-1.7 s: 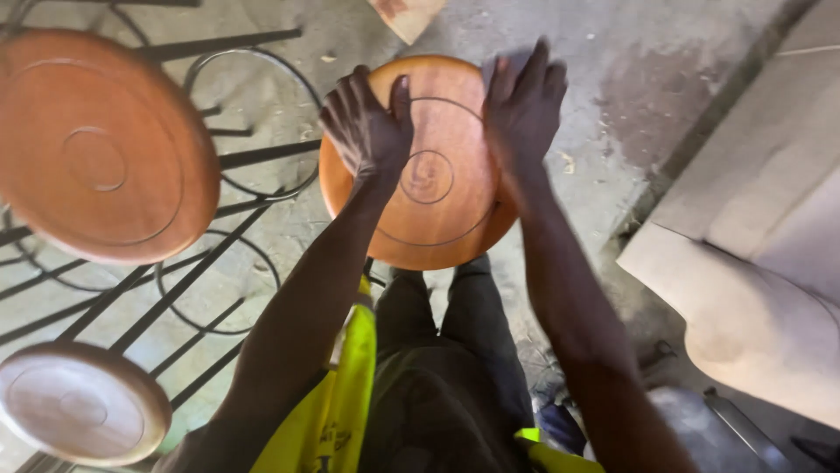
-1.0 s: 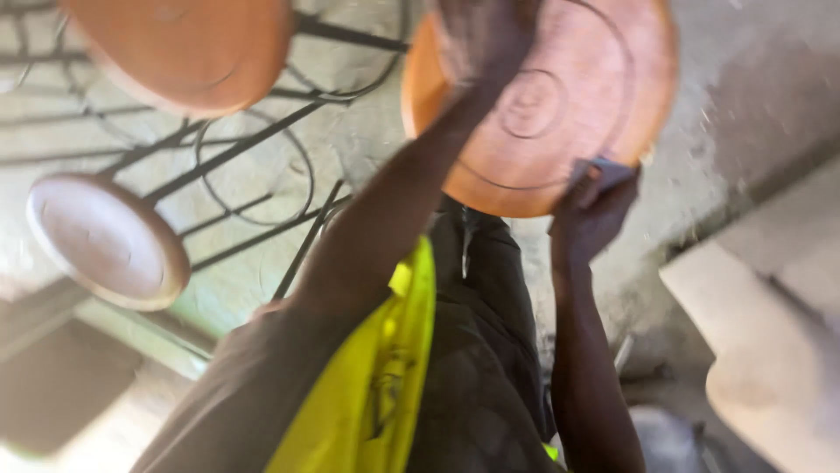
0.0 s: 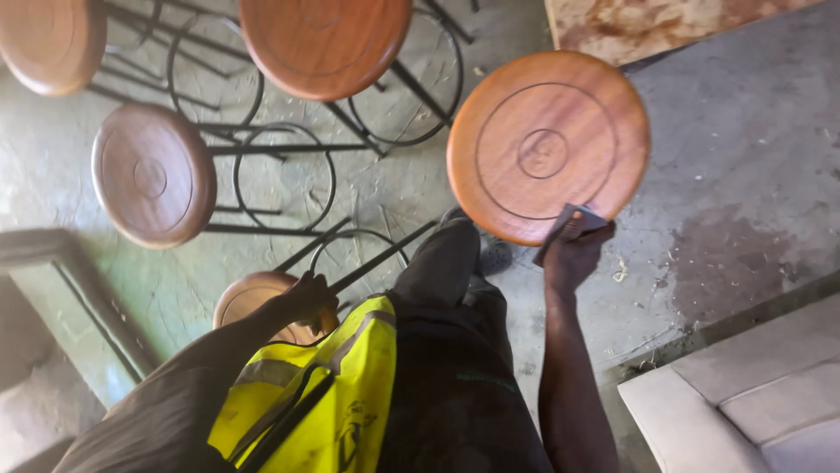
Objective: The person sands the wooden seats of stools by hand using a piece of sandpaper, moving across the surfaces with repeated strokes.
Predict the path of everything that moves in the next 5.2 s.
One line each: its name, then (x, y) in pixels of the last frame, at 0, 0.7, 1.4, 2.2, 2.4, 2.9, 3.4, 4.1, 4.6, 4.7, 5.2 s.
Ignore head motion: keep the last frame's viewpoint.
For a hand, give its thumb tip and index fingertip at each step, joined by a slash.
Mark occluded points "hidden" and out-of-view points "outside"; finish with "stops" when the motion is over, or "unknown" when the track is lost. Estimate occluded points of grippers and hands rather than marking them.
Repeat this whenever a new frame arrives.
round wooden stool with black metal legs: (545, 152) (539, 156) (529, 150) (536, 143) (537, 146) (522, 153) stops
gray piece of sandpaper: (571, 227) (567, 226) (558, 216) (555, 206) (554, 211) (501, 214) (510, 214) (504, 210) (501, 212) (503, 213) (527, 194)
short wooden stool with black metal legs: (269, 313) (272, 287) hidden hidden hidden hidden hidden hidden hidden hidden hidden
left hand: (318, 338)/(334, 307) (307, 258)/(321, 242) (462, 157)/(456, 153) (491, 152)/(510, 117) (491, 153)/(511, 119) (449, 190)/(481, 156) (444, 178)/(482, 168) (439, 184)/(477, 166) (457, 188)/(477, 168) (465, 183)/(475, 168) (501, 152)/(520, 120)
right hand: (581, 212)/(610, 220) (572, 213)/(602, 220) (560, 211)/(578, 221) (522, 201)/(571, 205) (525, 201)/(569, 207) (444, 222)/(501, 208) (492, 227)/(505, 208) (478, 224)/(505, 206) (475, 221)/(499, 201) (474, 220)/(498, 202) (488, 191)/(522, 177)

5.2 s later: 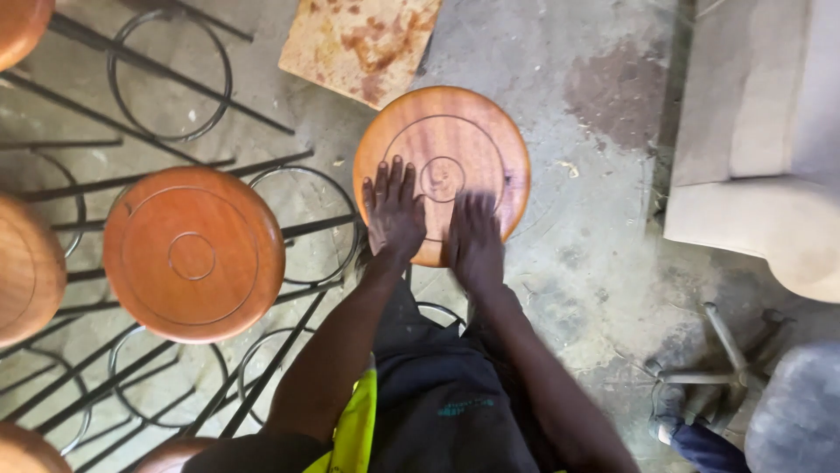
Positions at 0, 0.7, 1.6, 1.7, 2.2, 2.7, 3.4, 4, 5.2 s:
gray piece of sandpaper: (476, 200) (515, 139) (501, 127) (533, 193) hidden hidden hidden hidden hidden
left hand: (427, 194)/(416, 164) (427, 193)/(415, 163) (429, 192)/(415, 161) (429, 193)/(417, 162) (429, 190)/(416, 164) (429, 198)/(417, 180) (427, 190)/(416, 161) (428, 192)/(417, 162) (394, 189)/(356, 178)
right hand: (451, 227)/(461, 194) (472, 171)/(495, 141) (485, 173)/(489, 139) (510, 213)/(522, 185) (416, 108)/(402, 113) (374, 160)/(367, 160) (422, 99)/(407, 96) (519, 211)/(515, 218) (398, 115)/(393, 109)

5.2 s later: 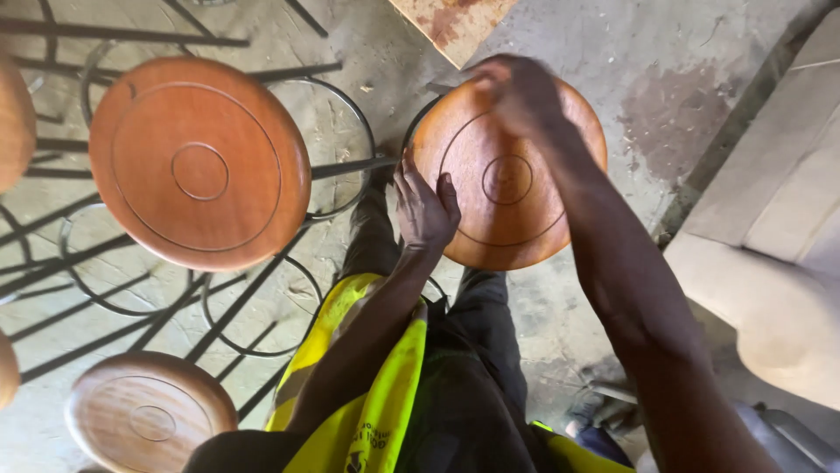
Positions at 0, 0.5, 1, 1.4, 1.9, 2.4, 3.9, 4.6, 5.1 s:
gray piece of sandpaper: hidden hidden (447, 256) (431, 182) (446, 180) (481, 185) (608, 167) (450, 236) (512, 262)
left hand: (444, 179)/(406, 152) (438, 178)/(407, 153) (417, 182)/(410, 161) (413, 176)/(416, 164) (414, 170)/(420, 163) (444, 159)/(429, 122) (458, 165)/(441, 129) (463, 166)/(441, 129) (455, 178)/(440, 121)
right hand: (472, 91)/(468, 81) (505, 282)/(510, 278) (436, 280)/(430, 252) (428, 218)/(422, 180) (436, 218)/(430, 182) (457, 216)/(464, 180) (562, 199)/(579, 164) (431, 279)/(433, 251) (484, 298)/(485, 267)

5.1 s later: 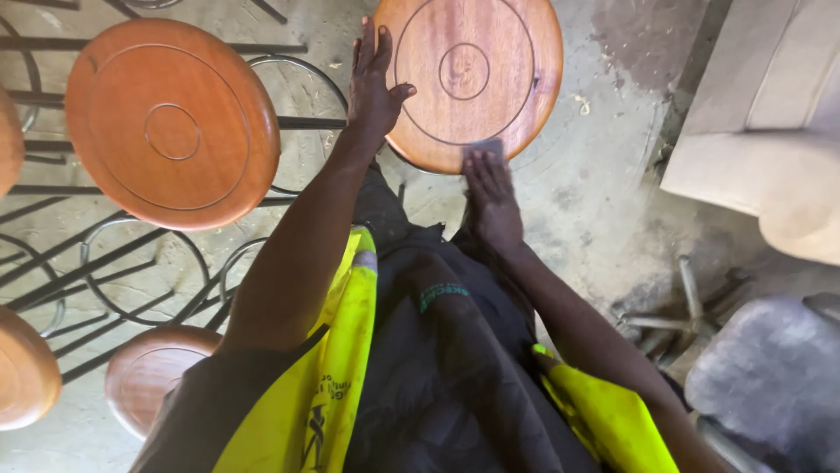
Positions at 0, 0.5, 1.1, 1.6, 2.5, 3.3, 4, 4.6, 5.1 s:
gray piece of sandpaper: (483, 152) (527, 133) (550, 86) hidden hidden hidden (447, 161) hidden hidden
left hand: (415, 89)/(382, 25) (424, 85)/(381, 25) (430, 66)/(379, 26) (434, 63)/(384, 23) (428, 64)/(378, 29) (426, 71)/(383, 36) (417, 85)/(391, 58) (380, 141)/(356, 122) (392, 138)/(379, 127)
right hand: (465, 199)/(457, 162) (499, 173)/(501, 138) (530, 100)/(551, 72) outside outside outside (485, 167)/(466, 151) (427, 108)/(438, 22) (426, 116)/(442, 19)

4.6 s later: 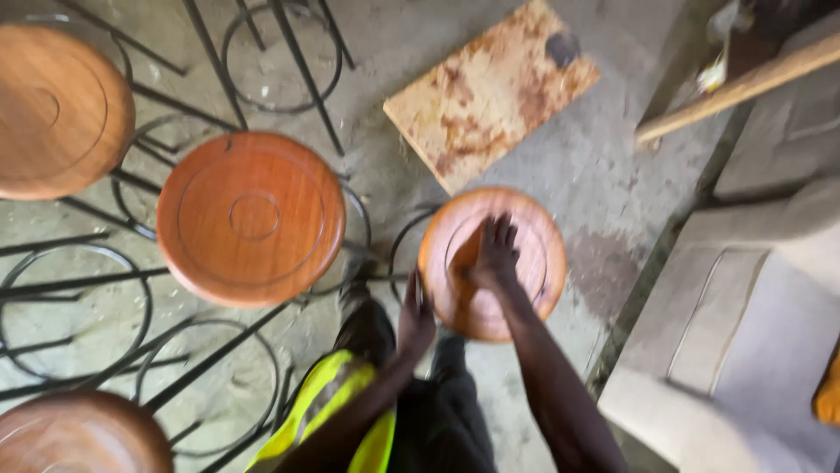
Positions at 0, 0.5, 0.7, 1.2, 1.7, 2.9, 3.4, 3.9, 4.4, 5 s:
round wooden stool with black metal legs: (492, 264) (493, 268) (491, 269) (490, 267) (494, 261) (494, 261) (497, 258) (498, 255) (493, 257) (553, 232)
gray piece of sandpaper: hidden hidden hidden hidden hidden (443, 209) (492, 217) (483, 190) (436, 197) (491, 170)
left hand: (423, 285)/(407, 262) (429, 285)/(418, 271) (450, 219)/(446, 199) (437, 237)/(428, 218) (426, 265)/(416, 251) (455, 243)/(452, 214) (502, 261)/(501, 231) (484, 235)/(489, 203) (447, 217)/(444, 191) (503, 176)/(489, 174)
right hand: (462, 272)/(491, 221) (456, 276)/(493, 219) (454, 272)/(491, 216) (452, 275)/(488, 217) (456, 273)/(491, 216) (489, 284)/(515, 239) (496, 316)/(533, 267) (496, 313)/(532, 266) (519, 298)/(555, 292) (596, 268)/(589, 276)

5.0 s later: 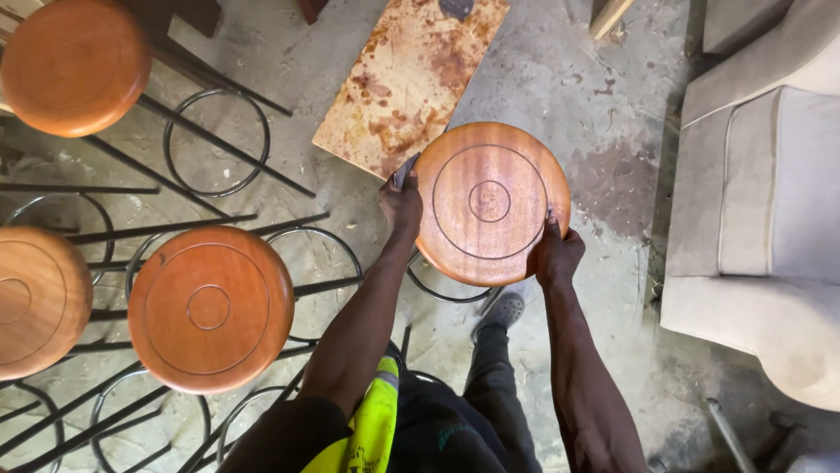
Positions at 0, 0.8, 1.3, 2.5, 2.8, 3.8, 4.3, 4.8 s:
round wooden stool with black metal legs: (490, 202) (483, 221) (488, 213) (455, 169) (447, 159) hidden hidden hidden
gray piece of sandpaper: (403, 172) (434, 201) (465, 217) hidden hidden hidden hidden hidden
stained rectangular wooden board: (409, 72) (409, 72) (409, 72) (409, 72) (409, 72) (414, 59) outside outside
left hand: (415, 174)/(406, 176) (435, 225)/(440, 189) (445, 231)/(446, 230) unknown
right hand: (548, 219)/(549, 228) (522, 224)/(545, 214) (552, 207)/(547, 214) (488, 88)/(493, 93) (475, 76)/(480, 90) unknown

